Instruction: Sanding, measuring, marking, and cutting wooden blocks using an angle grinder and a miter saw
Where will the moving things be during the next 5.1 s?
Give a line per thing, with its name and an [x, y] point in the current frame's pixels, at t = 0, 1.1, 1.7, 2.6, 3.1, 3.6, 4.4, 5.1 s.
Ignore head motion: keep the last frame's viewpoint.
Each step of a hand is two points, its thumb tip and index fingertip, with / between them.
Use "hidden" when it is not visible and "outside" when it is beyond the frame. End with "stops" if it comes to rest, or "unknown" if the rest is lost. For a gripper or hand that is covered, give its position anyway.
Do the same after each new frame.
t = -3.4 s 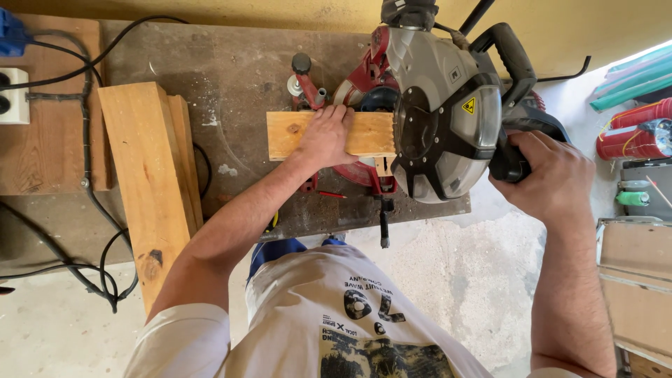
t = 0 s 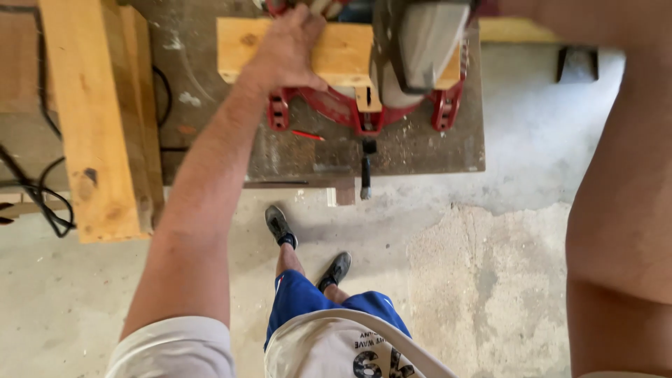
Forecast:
miter saw head: hidden [421, 11] outside [423, 10] [422, 9] [416, 10] [410, 17] [410, 24]

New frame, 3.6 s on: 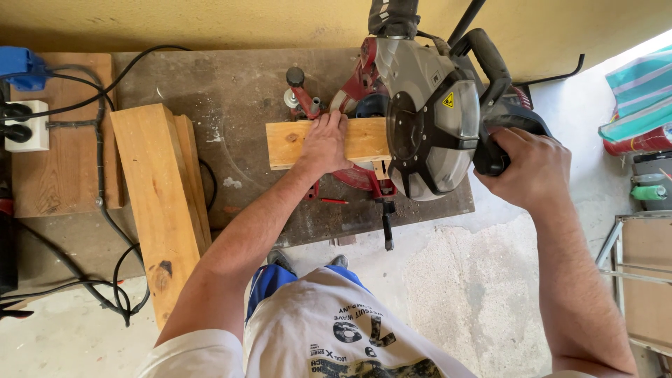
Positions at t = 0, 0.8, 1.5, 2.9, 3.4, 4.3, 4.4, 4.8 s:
miter saw head: [443, 120] [438, 124] [436, 127] [437, 127] [428, 129] [464, 57] stops
short wooden offcut: hidden hidden hidden hidden hidden [441, 151] [441, 151] [423, 143]
right hand: [483, 163]/[489, 138] [469, 167]/[481, 156] [468, 182]/[476, 166] [459, 188]/[472, 172] [451, 191]/[459, 173] [535, 98]/[586, 67] [488, 144]/[485, 147] [432, 150]/[418, 160]

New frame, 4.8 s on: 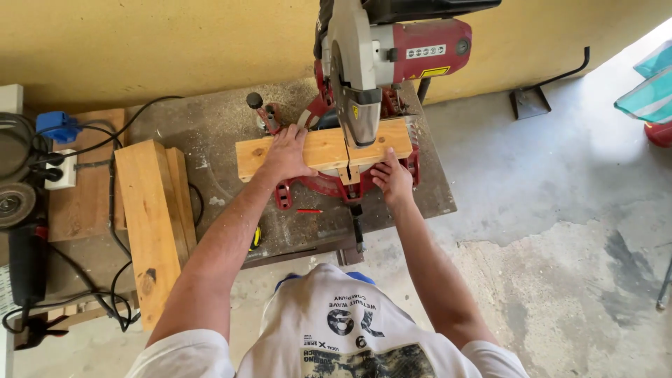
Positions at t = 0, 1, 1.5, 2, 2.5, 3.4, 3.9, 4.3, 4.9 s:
short wooden offcut: [380, 143] [459, 53] [445, 62] [428, 73] [408, 86] stops
yellow and black tape measure: [255, 238] [255, 238] [255, 238] [255, 238] [255, 238] [287, 238] [307, 238] [341, 247] [390, 147]
left hand: [318, 179]/[306, 134] [323, 177]/[309, 132] [318, 182]/[303, 142] [322, 181]/[308, 136] [320, 178]/[308, 132] [286, 217]/[274, 207] [318, 241]/[295, 224] [329, 249]/[321, 244] [239, 164]/[237, 164]
right hand: [390, 147]/[385, 161] [445, 62]/[439, 69] [420, 75]/[419, 82] [429, 86]/[429, 95] [420, 214]/[415, 220] [354, 273]/[352, 282] [306, 268]/[311, 222] [333, 259]/[325, 238] [382, 153]/[376, 144]

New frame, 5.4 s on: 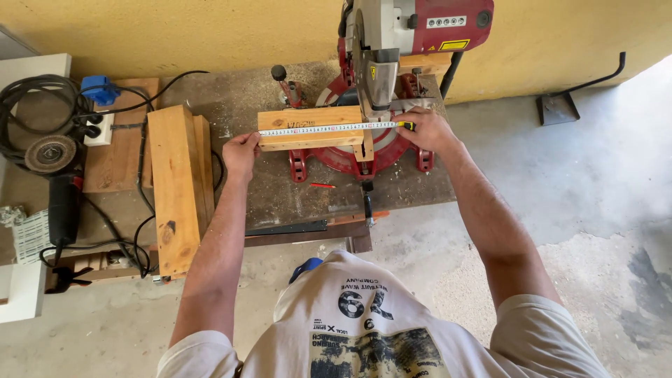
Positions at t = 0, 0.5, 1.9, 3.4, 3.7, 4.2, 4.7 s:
stamped wooden block: [311, 128] [311, 128] [335, 174] [317, 189] [312, 171] [305, 131] [308, 127]
yellow and black tape measure: [405, 125] [317, 203] [272, 203] stops
left hand: [259, 135]/[257, 135] [308, 195]/[304, 193] [329, 194]/[306, 180] [313, 167]/[290, 166] [331, 182]/[303, 138] [319, 153]/[334, 122] [319, 152]/[336, 112]
right hand: [397, 130]/[393, 120] [312, 212]/[314, 189] [341, 203]/[370, 161] [341, 239]/[363, 220] [321, 269]/[323, 237] [370, 222]/[370, 206] outside

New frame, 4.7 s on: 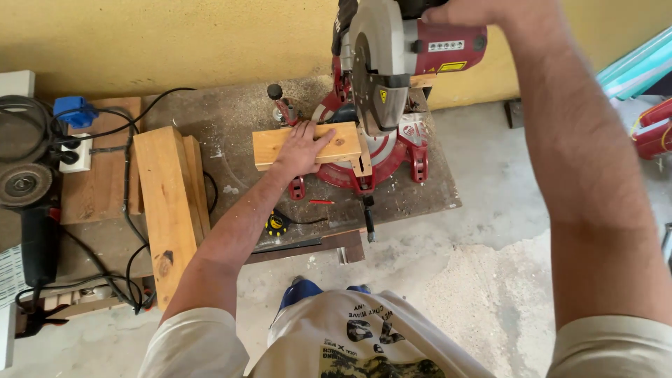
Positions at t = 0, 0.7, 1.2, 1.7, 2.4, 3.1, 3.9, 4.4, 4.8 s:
miter saw head: [401, 55] [393, 103] [394, 106] [395, 105] [393, 103] [397, 104] [397, 101] [398, 105] [396, 106]
left hand: [318, 169]/[335, 129] [318, 156]/[327, 124] [319, 154]/[327, 125] [318, 151]/[327, 124] [317, 153]/[325, 124] [321, 158]/[326, 123] [315, 157]/[320, 124] stops
right hand: [427, 12]/[450, 22] [432, 133]/[445, 117] [431, 139]/[446, 125] [430, 139]/[441, 122] [430, 135]/[443, 119] [431, 137]/[443, 120] [431, 126]/[448, 115] [429, 135]/[446, 124] [427, 138]/[444, 127]

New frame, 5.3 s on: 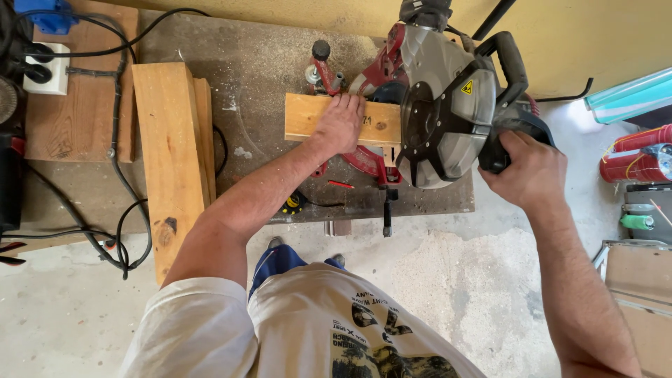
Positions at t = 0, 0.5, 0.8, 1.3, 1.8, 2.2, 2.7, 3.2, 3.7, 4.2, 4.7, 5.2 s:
miter saw head: [457, 107] [450, 114] [444, 119] [480, 78] [496, 54] stops
stamped wooden block: [343, 119] [342, 119] [342, 118] [344, 119] [330, 138] [409, 222] [385, 221] [395, 150] [395, 141] stops
yellow and black tape measure: [293, 203] [293, 203] [293, 203] [293, 203] [293, 203] [293, 203] [293, 203] [293, 203] [317, 211] [340, 219] [394, 220] [481, 174]
left hand: [350, 135]/[363, 99] [349, 136]/[359, 101] [349, 138]/[361, 101] [349, 137]/[364, 96] [339, 173]/[349, 113] [378, 253]/[378, 190] [383, 236]/[405, 196] [358, 152]/[341, 131] [316, 194]/[293, 170] [349, 236]/[334, 210] [373, 218]/[369, 209] [344, 119]/[339, 111]
right hand: [485, 163]/[498, 143] [474, 176]/[484, 163] [456, 187]/[467, 174] [547, 78]/[583, 59] [572, 113]/[645, 74] [420, 268]/[461, 201] [434, 238]/[436, 216] [442, 161]/[432, 158] [443, 196]/[439, 205] [333, 244]/[339, 209] [383, 225]/[387, 206] [475, 171]/[472, 163]

